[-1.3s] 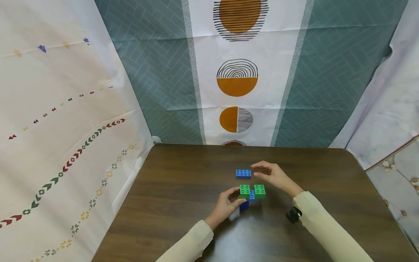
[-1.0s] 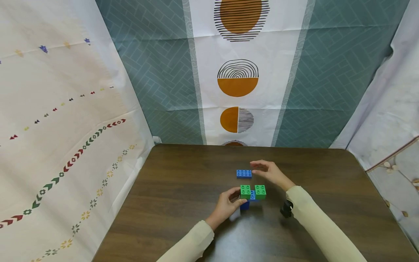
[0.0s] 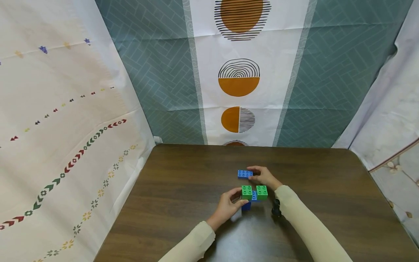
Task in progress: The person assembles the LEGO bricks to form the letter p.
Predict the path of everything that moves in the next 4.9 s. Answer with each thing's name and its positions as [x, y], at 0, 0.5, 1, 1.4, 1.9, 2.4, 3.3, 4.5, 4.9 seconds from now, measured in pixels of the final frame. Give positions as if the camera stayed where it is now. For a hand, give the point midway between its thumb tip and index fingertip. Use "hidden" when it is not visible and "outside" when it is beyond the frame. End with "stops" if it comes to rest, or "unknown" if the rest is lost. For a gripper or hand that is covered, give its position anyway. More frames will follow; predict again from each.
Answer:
light blue 2x4 LEGO brick: [245, 174] [246, 175] [247, 175] [248, 173] [249, 173] [249, 175] [251, 181] [252, 188] [252, 188]
right hand: [247, 173] [248, 175] [249, 174] [250, 173] [251, 173] [251, 174] [254, 181] [256, 187] [255, 188]

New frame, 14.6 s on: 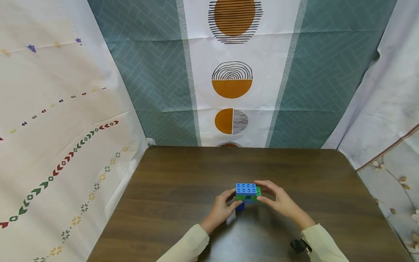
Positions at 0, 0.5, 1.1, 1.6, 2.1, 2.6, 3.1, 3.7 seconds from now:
light blue 2x4 LEGO brick: [246, 188] [246, 189] [244, 184] [242, 177] [239, 174] [240, 174] [238, 176] [237, 177]
green and blue LEGO assembly: [245, 199] [244, 198] [242, 197] [240, 194] [238, 192] stops
left hand: [239, 196] [234, 195] [233, 191] [231, 184] [229, 183] [229, 182] [229, 185] [229, 187]
right hand: [254, 191] [257, 192] [255, 190] [253, 183] [250, 182] [250, 182] [249, 185] [248, 186]

